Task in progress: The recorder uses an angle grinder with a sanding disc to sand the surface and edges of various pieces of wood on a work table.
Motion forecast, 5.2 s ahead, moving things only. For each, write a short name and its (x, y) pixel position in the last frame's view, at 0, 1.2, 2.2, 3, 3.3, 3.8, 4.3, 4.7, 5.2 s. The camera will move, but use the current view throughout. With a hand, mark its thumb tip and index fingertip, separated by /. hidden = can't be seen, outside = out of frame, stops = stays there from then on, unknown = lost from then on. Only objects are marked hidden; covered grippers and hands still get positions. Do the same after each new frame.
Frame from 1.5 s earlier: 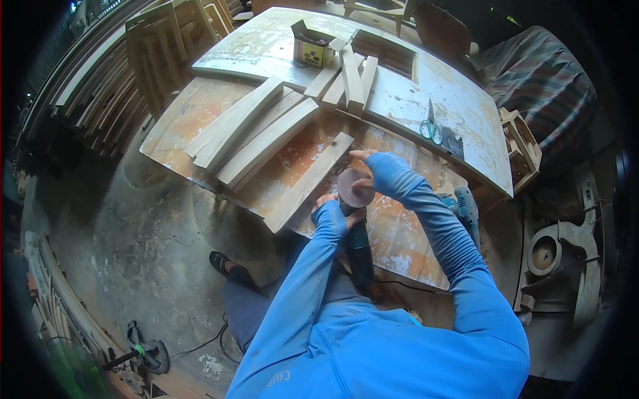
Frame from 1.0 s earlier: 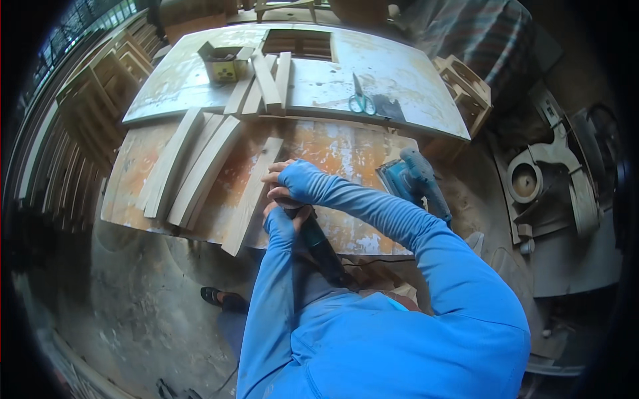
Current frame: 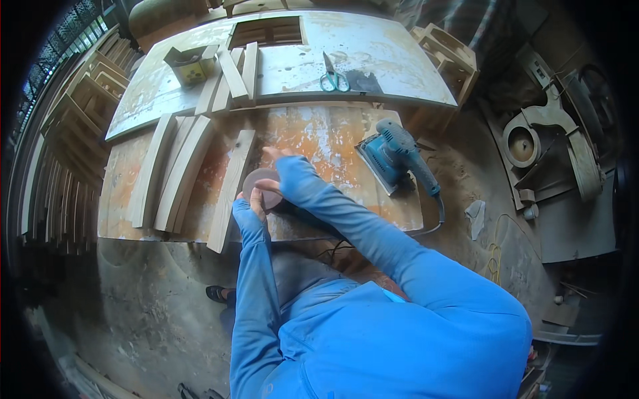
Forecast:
teal angle grinder with orange sanding disc: (285, 208) (296, 202) (293, 203) (290, 204) (284, 210) (282, 236) (284, 238) (273, 247) (279, 237)
curved pale wood piece: (232, 188) (250, 198) (249, 198) (248, 205) stops
left hand: (256, 187)/(254, 186) (247, 249)/(231, 243) (245, 260)/(225, 250) (334, 255)/(331, 231) (317, 252)/(305, 226) (266, 249)/(291, 220) (280, 248)/(294, 224) (263, 267)/(292, 240) (278, 252)/(285, 225)
right hand: (260, 179)/(268, 148) (305, 217)/(303, 185) (305, 217)/(302, 183) (299, 218)/(278, 216) (276, 230)/(271, 210) (280, 251)/(270, 232) (280, 256)/(275, 230) (262, 279)/(259, 234) (265, 271)/(264, 230)

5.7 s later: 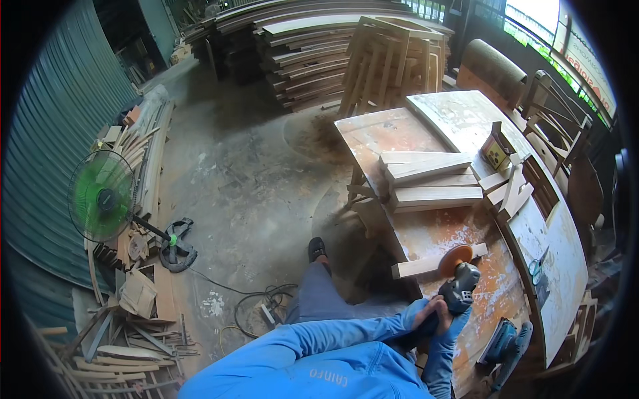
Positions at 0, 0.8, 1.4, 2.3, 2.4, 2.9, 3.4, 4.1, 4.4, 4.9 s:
teal angle grinder with orange sanding disc: (451, 299) (466, 317) (451, 314) (458, 314) (444, 315) (434, 314) (424, 309) (450, 312) (474, 312) (427, 318)
curved pale wood piece: (437, 262) (433, 268) (428, 284) (430, 284) (433, 280) (434, 279) (434, 279) (422, 284) (427, 285) (431, 286)
left hand: (439, 302)/(448, 301) (400, 282)/(398, 270) (394, 302)/(400, 282) (392, 304)/(399, 282) (394, 304)/(399, 282) (394, 303)/(398, 283) (399, 302)/(402, 285) (381, 302)/(392, 284) (383, 303)/(395, 284) (378, 303)/(391, 287)
right hand: (440, 300)/(447, 295) (478, 303)/(477, 299) (441, 304)/(457, 289) (450, 301)/(466, 287) (431, 305)/(449, 286) (420, 310)/(438, 288) (408, 310)/(424, 286) (434, 302)/(450, 285) (466, 294)/(478, 284) (416, 316)/(435, 293)

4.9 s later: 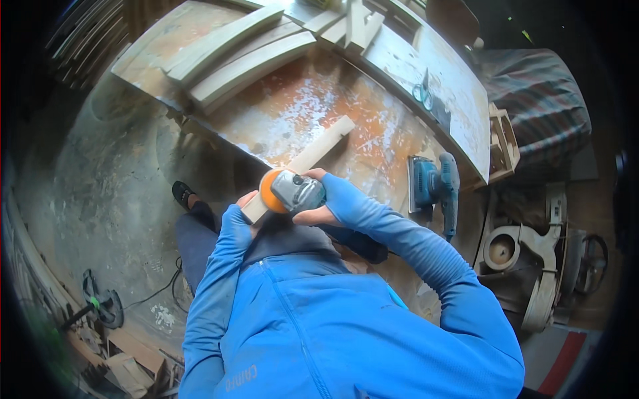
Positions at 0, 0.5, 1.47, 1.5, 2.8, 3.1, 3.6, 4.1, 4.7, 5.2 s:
teal angle grinder with orange sanding disc: (318, 209) (394, 166) (381, 175) (375, 181) (386, 176) (362, 203) (312, 218) (368, 187) (365, 189) (369, 202)
curved pale wood piece: (303, 165) (302, 171) (301, 171) (301, 172) (302, 172) (302, 170) (306, 169) (298, 176) (299, 176) (268, 136)
left hand: (260, 217)/(259, 193) (263, 219)/(261, 194) (262, 219)/(261, 196) (262, 220)/(261, 196) (265, 220)/(257, 193) (268, 220)/(259, 192) (271, 220)/(267, 199) (262, 225)/(258, 200) (256, 215)/(259, 215) (235, 209)/(217, 184)
right hand: (302, 217)/(309, 175) (381, 136)/(383, 135) (363, 156)/(369, 144) (356, 167)/(363, 150) (372, 158)/(372, 150) (358, 188)/(352, 170) (297, 234)/(296, 183) (342, 177)/(353, 151) (396, 164)/(368, 159) (401, 185)/(368, 176)

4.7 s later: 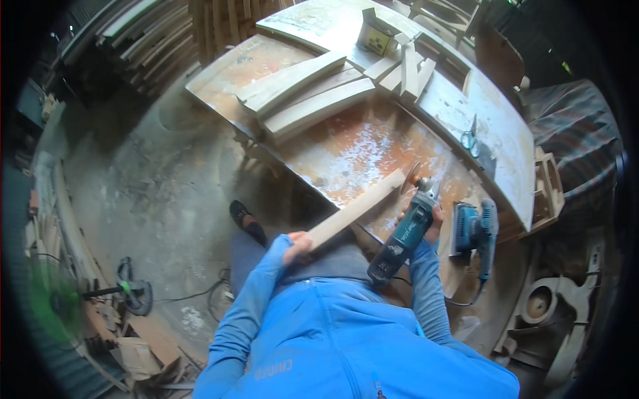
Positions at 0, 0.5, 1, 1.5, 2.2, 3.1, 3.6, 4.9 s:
teal angle grinder with orange sanding disc: (410, 227) (411, 239) (409, 236) (404, 238) (406, 234) (405, 238) (402, 225) (354, 245)
curved pale wood piece: (352, 210) (325, 172) (314, 164) (226, 101) (229, 80) stops
curved pale wood piece: (295, 81) (295, 81) (295, 81) (295, 81) (295, 81) (352, 200) (346, 204) (353, 204)
left hand: (310, 240)/(313, 241) (292, 231)/(279, 208) (281, 225)/(289, 218) (211, 129)/(208, 128) (261, 95)/(242, 81) (310, 228)/(312, 220) (317, 241)/(311, 219) (320, 246)/(316, 224)
right hand: (439, 206)/(415, 199) (442, 224)/(414, 216) (439, 223)/(410, 215) (435, 219)/(410, 213) (433, 219)/(407, 215) (433, 216)/(407, 214) (394, 216)/(402, 193) (337, 257)/(344, 216)

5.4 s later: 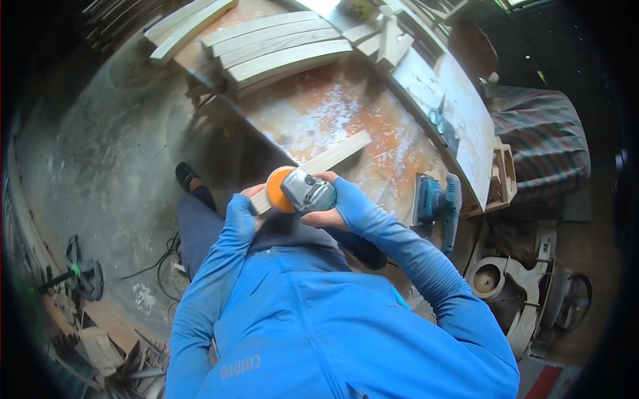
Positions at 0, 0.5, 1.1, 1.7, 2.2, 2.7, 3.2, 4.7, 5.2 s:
teal angle grinder with orange sanding disc: (324, 210) (398, 183) (336, 206) (325, 208) (373, 193) (404, 173) (339, 209) (383, 196) (374, 208)
curved pale wood piece: (313, 168) (311, 172) (318, 163) (320, 165) (309, 174) (312, 170) (319, 166) (312, 168) (197, 16)
left hand: (276, 208)/(269, 187) (271, 210)/(268, 186) (280, 207)/(274, 184) (282, 208)/(276, 187) (270, 211)/(269, 187) (269, 209)/(267, 186) (275, 208)/(270, 185) (271, 202)/(272, 215) (176, 48)/(164, 41)
right hand: (307, 222)/(316, 179) (382, 164)/(384, 155) (318, 216)/(323, 174) (306, 222)/(311, 176) (352, 184)/(361, 160) (393, 144)/(394, 142) (321, 220)/(324, 177) (416, 174)/(391, 164) (405, 190)/(380, 184)

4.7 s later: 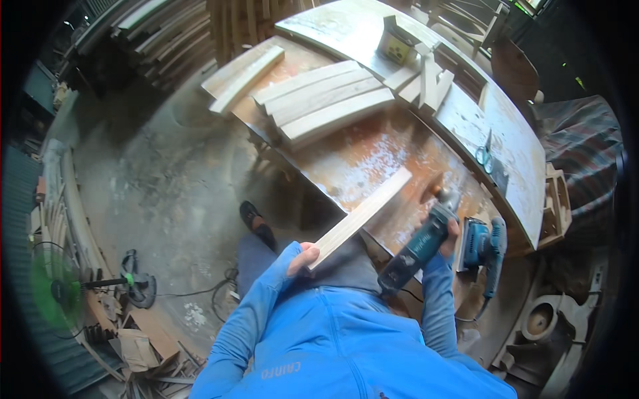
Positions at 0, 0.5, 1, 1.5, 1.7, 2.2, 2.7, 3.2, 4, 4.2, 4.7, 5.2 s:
teal angle grinder with orange sanding disc: (423, 242) (415, 254) (417, 251) (416, 251) (419, 253) (415, 250) (418, 253) (418, 257) (387, 251) (371, 253) (388, 243) (448, 222)
curved pale wood piece: (357, 217) (242, 74) (247, 79) (246, 72) stops
curved pale wood piece: (337, 113) (337, 113) (337, 113) (337, 113) (337, 113) (339, 111) (339, 108) (348, 145) (366, 210) (369, 209) (364, 212) (362, 211)
left hand: (318, 248)/(320, 258) (228, 106)/(216, 99) (231, 123)/(217, 109) (230, 113)/(216, 98) (269, 112)/(258, 97) (294, 148)/(289, 123) (289, 133)/(293, 120) (317, 187)/(314, 175) (326, 247)/(320, 227) (327, 250)/(322, 228) (319, 246)/(318, 230) (315, 247)/(312, 227)
right hand: (455, 219)/(433, 210) (444, 236)/(421, 231) (441, 235)/(421, 230) (439, 235)/(417, 232) (442, 237)/(422, 233) (439, 236)/(421, 226) (441, 238)/(421, 226) (443, 240)/(423, 231) (369, 254)/(384, 216) (350, 260)/(362, 221) (366, 248)/(379, 213) (434, 197)/(440, 190)

